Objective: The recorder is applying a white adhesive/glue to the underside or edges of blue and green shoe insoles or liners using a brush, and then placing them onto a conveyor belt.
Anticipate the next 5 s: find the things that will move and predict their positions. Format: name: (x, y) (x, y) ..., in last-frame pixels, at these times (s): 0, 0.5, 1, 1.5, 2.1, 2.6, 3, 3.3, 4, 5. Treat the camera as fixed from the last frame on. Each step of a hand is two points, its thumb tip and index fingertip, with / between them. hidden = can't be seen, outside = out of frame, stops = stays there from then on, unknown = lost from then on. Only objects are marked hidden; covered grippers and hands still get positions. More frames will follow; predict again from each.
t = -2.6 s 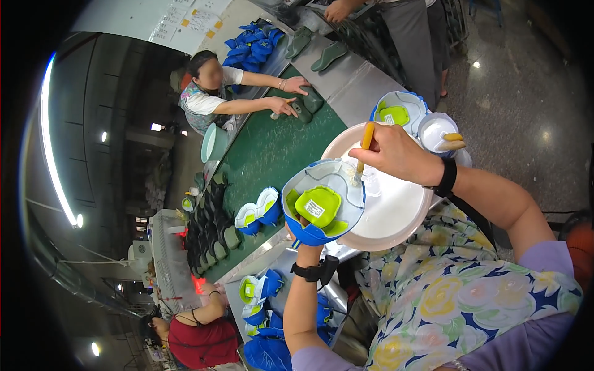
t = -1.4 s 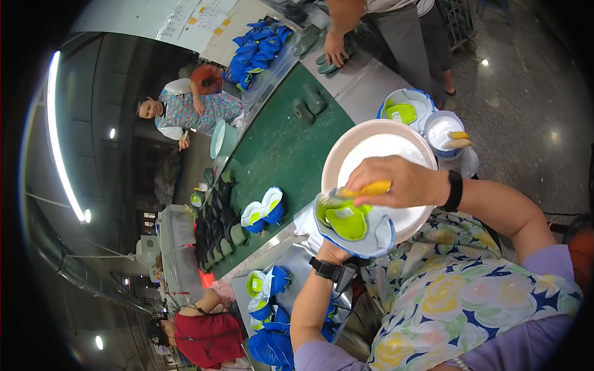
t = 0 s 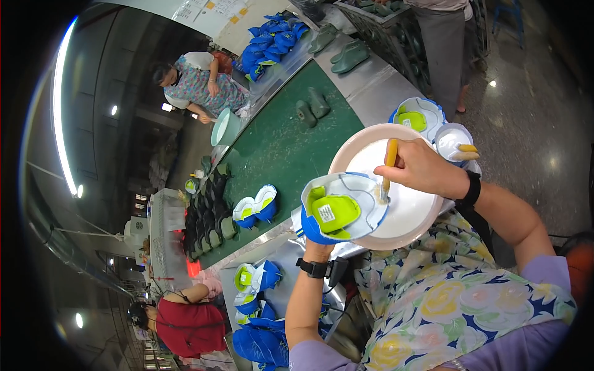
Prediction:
yellow-handled glue brush: (389, 167) (418, 183) (420, 185) (409, 189) (424, 194) (409, 181) (391, 173) (387, 178) (416, 212) (429, 193)
blue shoe upper with green lining: (343, 208) (307, 159) (301, 163) stops
blue shoe upper with green lining: (265, 203) (265, 203) (265, 203) (254, 205) (334, 142) (326, 144) (326, 144) (326, 144) (326, 144) (318, 140)
blue shoe upper with green lining: (245, 212) (245, 212) (245, 212) (245, 212) (245, 212) (236, 220) (238, 221) (241, 213) (303, 201) (316, 211)
left hand: (312, 199)/(323, 185) (303, 164)/(303, 159) (292, 180)/(281, 173) (258, 209)/(261, 209) (330, 142)/(344, 144) (245, 215)/(248, 224) (242, 224)/(245, 238) (245, 222)/(248, 224) (307, 220)/(310, 219) (324, 150)/(322, 156)
right hand: (380, 174)/(392, 165) (417, 179)/(423, 176) (421, 179)/(424, 175) (411, 186)/(415, 180) (425, 194)/(429, 187) (411, 177)/(412, 170) (390, 169)/(396, 162) (386, 174)/(392, 166) (417, 208)/(420, 200) (429, 193)/(432, 186)

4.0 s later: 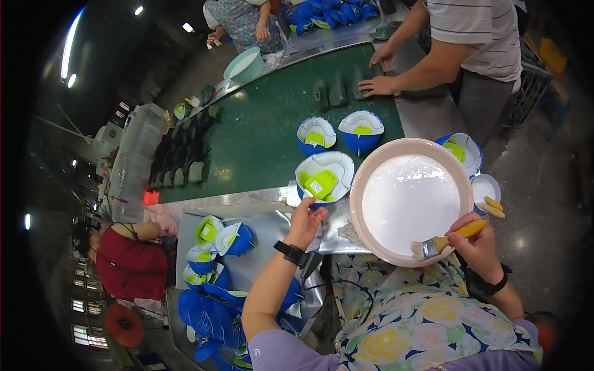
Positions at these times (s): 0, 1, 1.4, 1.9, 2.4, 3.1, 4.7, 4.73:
yellow-handled glue brush: (448, 240) (457, 226) (460, 225) (461, 229) (455, 233) (425, 210) (451, 177) (451, 178)
blue shoe upper with green lining: (324, 178) (334, 193) stops
blue shoe upper with green lining: (235, 239) (235, 239) (235, 239) (235, 239) (244, 227) (264, 245) (363, 182) (362, 183)
left hand: (313, 198)/(314, 198) (352, 135)/(344, 139) (302, 147)/(295, 151) (232, 175)/(229, 171) (234, 231)/(240, 224) (262, 258)/(274, 245) (349, 179)/(346, 161) (347, 179)/(342, 161)
right hand: (452, 237)/(455, 230) (458, 226)/(461, 221) (461, 224)/(465, 219) (466, 225)/(468, 221) (460, 229)/(463, 225) (423, 213)/(430, 209) (448, 176)/(454, 174) (448, 176)/(454, 174)

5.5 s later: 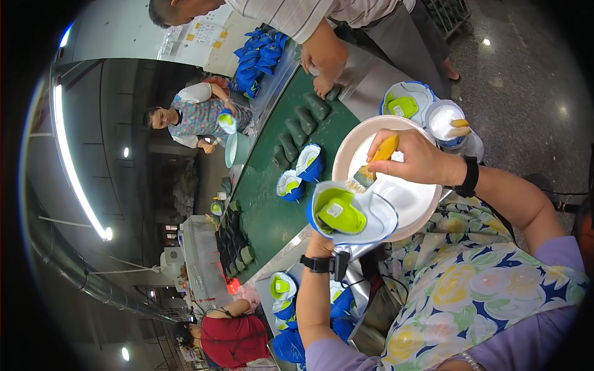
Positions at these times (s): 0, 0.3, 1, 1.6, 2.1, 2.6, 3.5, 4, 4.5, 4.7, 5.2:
yellow-handled glue brush: (376, 161) (359, 212) (377, 164) (359, 164) (404, 161) (418, 171) (422, 192) (399, 197) (374, 200) (379, 215) (344, 175)
blue shoe upper with green lining: (310, 163) (310, 163) (310, 163) (310, 163) (310, 163) (299, 176) (285, 194) stops
blue shoe upper with green lining: (353, 213) (374, 233) (356, 219) (359, 216) (310, 177) (307, 166) stops
blue shoe upper with green lining: (341, 299) (341, 299) (341, 299) (341, 299) (341, 299) (341, 299) (341, 299) (333, 269) (334, 272) (334, 273) (329, 242)
left hand: (327, 201)/(338, 191) (348, 212)/(362, 199) (326, 213)/(345, 198) (331, 206)/(336, 193) (308, 183)/(310, 179) (323, 164)/(313, 161) (343, 296)/(338, 283) (320, 283)/(323, 278) (335, 287)/(343, 270) (330, 285)/(333, 269) (307, 241)/(299, 230)
right hand: (376, 167)/(377, 155) (362, 223)/(359, 211) (373, 175)/(377, 164) (356, 174)/(360, 157) (399, 160)/(407, 149) (417, 171)/(421, 163) (420, 187)/(421, 182) (398, 196)/(400, 189) (373, 202)/(375, 194) (379, 220)/(381, 210) (346, 182)/(347, 171)

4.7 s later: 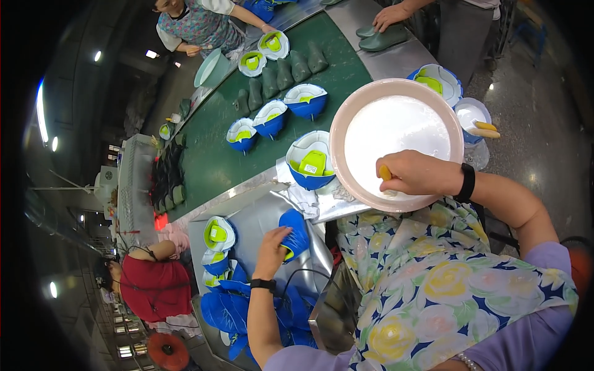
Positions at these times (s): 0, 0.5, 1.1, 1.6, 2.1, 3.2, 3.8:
yellow-handled glue brush: (386, 178) (389, 112) (398, 122) (394, 121) (406, 135) (407, 143) (407, 124)
blue shoe upper with green lining: (293, 235) (311, 194) (327, 152) (317, 155) (328, 165) (367, 192) (365, 185)
left hand: (281, 247)/(290, 230) (280, 186)/(272, 169) (328, 165)/(314, 146) (315, 161)/(298, 143) (297, 166)/(301, 154) (331, 170)/(345, 156) (327, 167)/(337, 152)
right hand: (386, 184)/(389, 174) (390, 120)/(393, 110) (390, 119)/(398, 116) (388, 122)/(395, 119) (403, 140)/(407, 129) (403, 149)/(409, 141) (404, 142)/(410, 126)

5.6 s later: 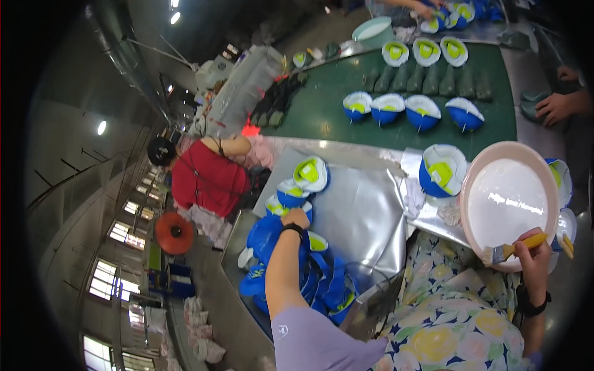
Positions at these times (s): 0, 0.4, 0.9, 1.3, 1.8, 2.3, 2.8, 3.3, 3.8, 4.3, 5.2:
yellow-handled glue brush: (513, 248) (514, 253) (538, 228) (493, 225) (544, 186) (537, 195) (526, 208) (522, 212) (533, 205) (534, 218) (541, 222)
blue shoe upper with green lining: (314, 243) (361, 212) (381, 207) (357, 178) (442, 190) (453, 173) (449, 167) (451, 227) (453, 208) (447, 177) (433, 131)
left hand: (303, 219)/(299, 217) (365, 180)/(361, 175) (361, 214)/(381, 205) (357, 178)/(358, 160) (447, 167)/(453, 159) (467, 182)/(461, 153) (462, 171)/(460, 150) (465, 188)/(483, 200) (462, 189)/(474, 192) unknown
right hand: (520, 245)/(522, 241) (519, 250)/(524, 245) (543, 225)/(544, 224) (491, 229)/(496, 223) (545, 192)/(546, 181) (539, 187)/(541, 191) (534, 199)/(528, 201) (518, 229)/(524, 215) (530, 205)/(533, 201) (530, 216)/(534, 206) (545, 222)/(547, 219)

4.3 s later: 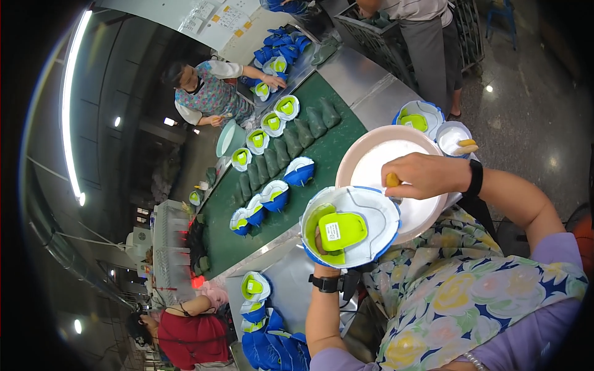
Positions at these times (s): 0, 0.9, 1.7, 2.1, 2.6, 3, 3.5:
yellow-handled glue brush: (394, 185) (412, 175) (412, 189) (407, 196) (421, 193) stops
blue shoe upper with green lining: (340, 212) (310, 189) (318, 162) stops
right hand: (387, 189)/(386, 178) (414, 171)/(416, 166) (410, 187)/(413, 184) (408, 189)/(406, 191) (427, 174)/(425, 175) (429, 178)/(429, 182) (422, 198)/(425, 187)

